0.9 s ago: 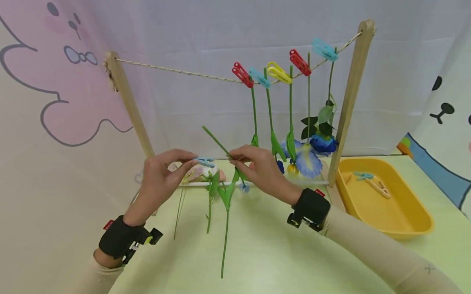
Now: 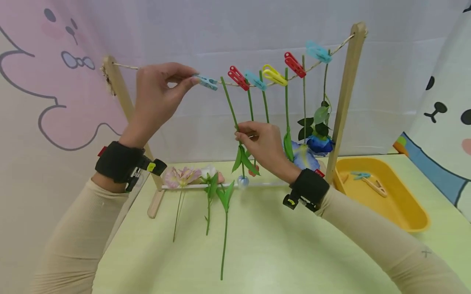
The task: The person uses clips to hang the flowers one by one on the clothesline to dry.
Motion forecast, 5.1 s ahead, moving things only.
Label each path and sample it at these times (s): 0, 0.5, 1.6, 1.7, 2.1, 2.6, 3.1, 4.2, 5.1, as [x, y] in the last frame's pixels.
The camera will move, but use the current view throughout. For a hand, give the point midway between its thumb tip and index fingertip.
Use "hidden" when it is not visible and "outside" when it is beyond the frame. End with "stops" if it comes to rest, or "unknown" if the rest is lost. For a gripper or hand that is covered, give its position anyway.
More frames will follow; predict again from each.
gray-blue clip: [208, 82] [217, 77] [223, 81] stops
left hand: [197, 77] [210, 70] [217, 74] [218, 75] [220, 74] [221, 76] [198, 99] [225, 183] [245, 204]
right hand: [235, 132] [237, 129] [241, 129] [241, 129] [242, 129] [248, 132] [296, 132] [371, 167] [370, 186]

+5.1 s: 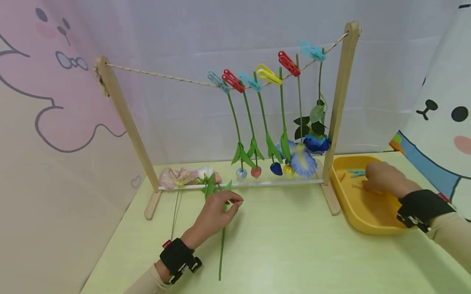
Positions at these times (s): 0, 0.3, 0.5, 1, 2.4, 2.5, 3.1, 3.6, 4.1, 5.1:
beige clip: [364, 187] [361, 191] [359, 192] [354, 184] [261, 211] [259, 211] [227, 205] [201, 196] [186, 197] [189, 196]
pale pink tulip: [224, 231] [224, 231] [224, 231] [224, 231] [224, 231] [224, 231] [224, 231] [224, 231] [221, 221] [224, 221]
left hand: [241, 204] [245, 208] [249, 212] [259, 212] [260, 212] [257, 212] [226, 205] [198, 196] [182, 197] [187, 197]
right hand: [366, 184] [367, 189] [367, 191] [356, 189] [264, 213] [261, 213] [256, 216] [233, 225] [224, 227] [224, 230]

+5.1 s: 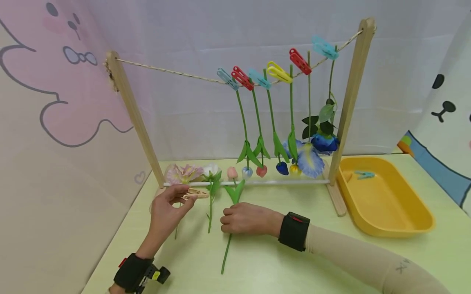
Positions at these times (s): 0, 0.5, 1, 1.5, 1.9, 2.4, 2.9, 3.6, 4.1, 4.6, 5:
beige clip: [196, 194] [195, 189] [199, 172] [198, 135] [199, 94] [201, 76] [207, 69] [210, 73] [211, 77] stops
pale pink tulip: [233, 219] [224, 203] [222, 153] [230, 143] [230, 138] [230, 129] [231, 128] [232, 129] [233, 133] stops
left hand: [193, 195] [191, 189] [193, 171] [193, 133] [194, 90] [196, 70] [203, 62] [207, 67] [207, 71] [202, 67] [184, 69]
right hand: [229, 228] [221, 207] [221, 157] [227, 138] [227, 131] [227, 122] [228, 119] [227, 119] [229, 120] [238, 126] [269, 143]

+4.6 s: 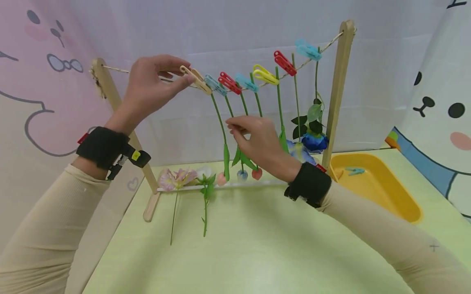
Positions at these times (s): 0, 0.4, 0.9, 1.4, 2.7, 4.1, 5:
turquoise clip: [355, 171] [355, 171] [355, 171] [355, 171] [355, 173] [251, 214] [205, 199]
left hand: [190, 71] [171, 74] [194, 138] [211, 168] [234, 200] [248, 217] [201, 203]
right hand: [228, 127] [259, 143] [312, 153] [344, 152] [356, 176] [252, 217] [236, 213]

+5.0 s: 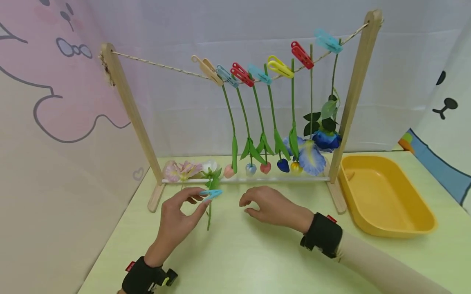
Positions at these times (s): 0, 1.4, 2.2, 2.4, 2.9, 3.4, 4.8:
turquoise clip: [211, 194] [174, 188] [182, 168] [185, 149] [180, 103] [182, 71] [195, 75]
white rose: [211, 189] [215, 192] [211, 166] [212, 158] [212, 143] [207, 130] [215, 124]
left hand: [207, 198] [169, 193] [173, 170] [175, 150] [171, 103] [172, 65] [189, 66]
right hand: [242, 210] [208, 208] [200, 158] [202, 145] [204, 121] [202, 105] [207, 97]

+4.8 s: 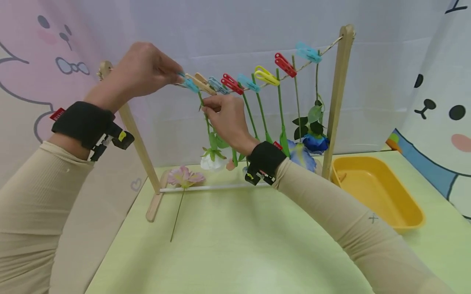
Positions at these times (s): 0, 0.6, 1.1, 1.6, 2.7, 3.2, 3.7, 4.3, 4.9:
left hand: [183, 77] [182, 82] [183, 79] [165, 79] [207, 179] [226, 200] [233, 208] [235, 211] [236, 214]
right hand: [200, 105] [201, 106] [205, 108] [238, 123] [340, 150] [342, 170] [336, 178] [344, 180] [354, 181]

